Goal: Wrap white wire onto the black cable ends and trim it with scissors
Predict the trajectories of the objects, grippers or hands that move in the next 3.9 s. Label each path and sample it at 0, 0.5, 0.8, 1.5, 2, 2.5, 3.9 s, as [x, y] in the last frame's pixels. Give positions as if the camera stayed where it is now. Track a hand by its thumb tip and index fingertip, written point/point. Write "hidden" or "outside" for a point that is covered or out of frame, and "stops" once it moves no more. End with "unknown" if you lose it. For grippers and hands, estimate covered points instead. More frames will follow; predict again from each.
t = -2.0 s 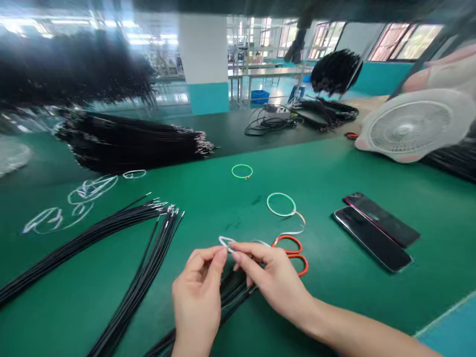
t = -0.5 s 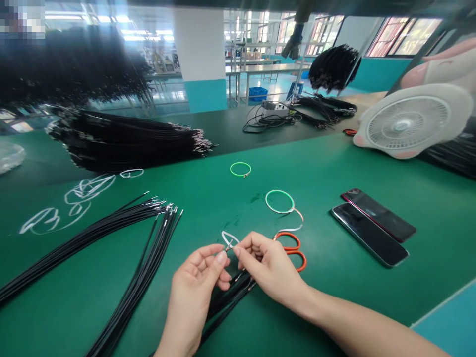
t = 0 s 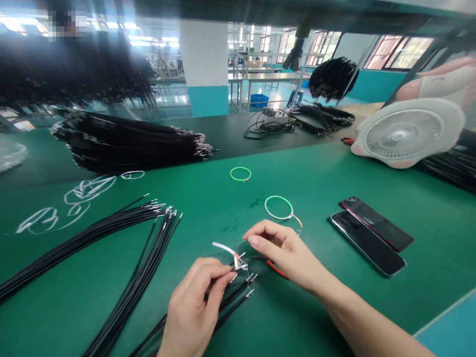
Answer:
white wire: [231, 253] [237, 248] [235, 248] [234, 249] [233, 250] [233, 253] [246, 252]
black cable: [232, 267] [241, 282] [237, 281] [243, 286] [242, 282] [242, 280] [245, 278]
left hand: [226, 274]/[232, 273] [226, 290]/[242, 284] [228, 296]/[243, 288] [228, 299]/[245, 288] [235, 291]/[242, 282] [236, 287]/[245, 288] [249, 274]/[249, 274]
right hand: [249, 238]/[243, 241] [238, 264]/[249, 288] [237, 278]/[249, 282] [240, 267]/[251, 281] [239, 264]/[249, 280] [238, 266]/[251, 280] [290, 262]/[273, 255]

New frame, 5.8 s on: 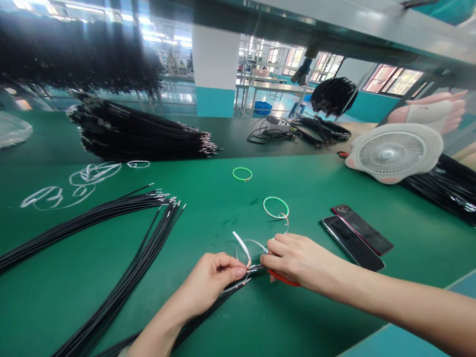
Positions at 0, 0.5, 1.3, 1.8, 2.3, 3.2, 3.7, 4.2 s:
orange-handled scissors: [276, 276] [290, 275] [293, 262] stops
white wire: [244, 249] [257, 248] [295, 234] [256, 254] [260, 240] [238, 265] [227, 258] [233, 249]
black cable: [245, 270] [243, 271] [241, 274] [236, 264] [218, 273] hidden hidden hidden
left hand: [248, 271]/[250, 274] [245, 272]/[245, 273] [242, 274]/[244, 277] [237, 264]/[243, 274] [205, 260]/[210, 271] [223, 253]/[229, 256] [220, 254]/[229, 259] [146, 246]/[150, 247]
right hand: [269, 267]/[272, 266] [288, 261]/[286, 267] [248, 269]/[257, 277] [260, 255]/[255, 252] [269, 233]/[268, 240] [232, 245]/[229, 256] [223, 254]/[215, 248] [231, 243]/[231, 254]

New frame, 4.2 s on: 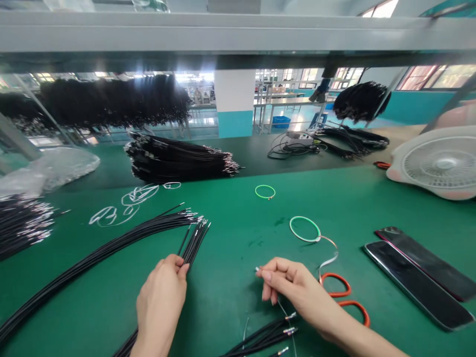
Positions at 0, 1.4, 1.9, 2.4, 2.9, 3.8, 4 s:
white wire: [262, 273] [250, 277] [251, 286] [247, 291] [247, 287] [246, 285] [243, 282]
black cable: [182, 246] [232, 302] [231, 281] [237, 286] [242, 285] [239, 281] [240, 276]
left hand: [179, 262]/[182, 263] [242, 289]/[240, 305] [235, 281]/[240, 271] [237, 287]/[238, 283] [238, 289]/[244, 280] [242, 282]/[243, 275] [241, 274]/[241, 277]
right hand: [260, 267]/[261, 279] [241, 283]/[242, 296] [247, 274]/[245, 289] [246, 278]/[249, 295] [248, 277]/[251, 294] [246, 278]/[239, 285] [244, 280]/[234, 280]

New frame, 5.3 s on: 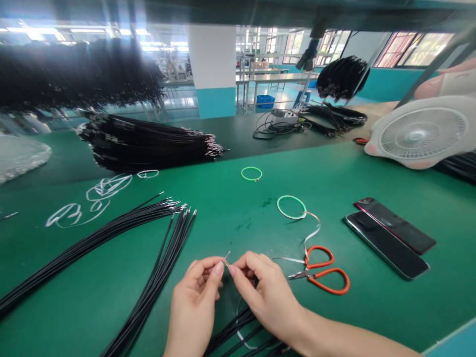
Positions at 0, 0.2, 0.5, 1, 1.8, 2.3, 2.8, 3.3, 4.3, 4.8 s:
white wire: [230, 268] [228, 269] [226, 269] [225, 270] [227, 270] [225, 270] [227, 264] [243, 253] [241, 253] [245, 259]
black cable: [223, 262] [222, 266] [221, 265] [221, 266] [223, 267] [223, 268] [227, 273] [239, 283] [239, 283] [240, 277]
left hand: [223, 261]/[222, 257] [222, 261]/[222, 260] [224, 264]/[225, 266] [222, 260]/[224, 265] [224, 261]/[225, 275] [225, 261]/[227, 276] [229, 268]/[232, 284] [231, 287]/[241, 284] [231, 283]/[236, 292] [237, 277]/[241, 276]
right hand: [233, 267]/[233, 279] [232, 267]/[233, 280] [232, 267]/[232, 280] [233, 266]/[233, 282] [232, 267]/[233, 281] [232, 265]/[231, 280] [236, 262]/[225, 261] [243, 263]/[250, 286] [245, 274]/[245, 283] [259, 271]/[252, 269]

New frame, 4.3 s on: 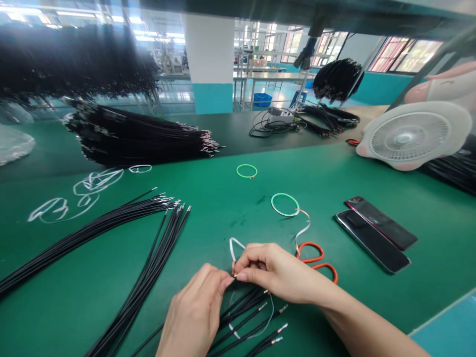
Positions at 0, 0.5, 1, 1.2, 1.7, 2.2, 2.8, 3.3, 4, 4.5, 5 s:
orange-handled scissors: [313, 263] [313, 263] [306, 275] [299, 288] [272, 281] [269, 279] [268, 280] [270, 268] [275, 240] stops
white wire: [234, 249] [238, 257] [239, 266] [237, 272] [227, 272] [225, 273] [224, 271] [222, 267] [222, 267] [222, 267] [229, 261]
black cable: [231, 279] [233, 272] [234, 277] [234, 278] [236, 279] [236, 281] [236, 280] [235, 281] [233, 291] [233, 286] [225, 296]
left hand: [224, 279]/[229, 287] [230, 273]/[234, 272] [236, 277]/[238, 276] [238, 278]/[240, 279] [238, 280]/[240, 280] [238, 280]/[240, 282] [238, 280]/[240, 282] [237, 283]/[239, 278] [233, 290]/[235, 295] [233, 280]/[234, 289] [217, 264]/[229, 261]
right hand: [238, 270]/[237, 279] [252, 267]/[244, 265] [315, 272]/[297, 269] [303, 285]/[272, 259] [263, 271]/[262, 266] [262, 269]/[262, 265] [262, 269]/[263, 265] [266, 256]/[257, 248] [237, 285]/[253, 289] [236, 289]/[240, 286] [244, 249]/[240, 252]

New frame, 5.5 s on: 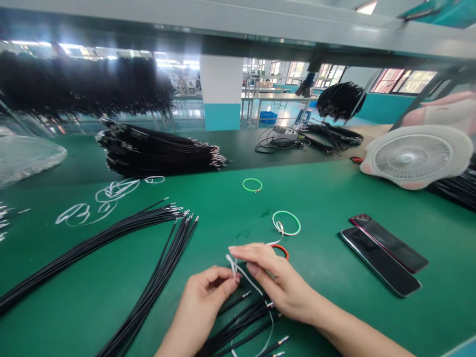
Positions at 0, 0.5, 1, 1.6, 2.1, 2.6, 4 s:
white wire: [237, 268] [239, 277] [242, 271] [250, 275] [262, 269] [257, 261] [260, 260]
black cable: hidden hidden [172, 243] [226, 258] [237, 271] [238, 266] [248, 267]
left hand: [240, 274]/[243, 279] [236, 268]/[243, 277] [189, 263]/[186, 258] [222, 271]/[224, 265] [238, 272]/[244, 270] [241, 269]/[241, 260] [243, 283]/[255, 263]
right hand: [252, 266]/[232, 256] [238, 278]/[227, 268] [244, 257]/[242, 263] [240, 261]/[240, 269] [251, 254]/[253, 267] [247, 265]/[254, 278] [253, 266]/[259, 275]

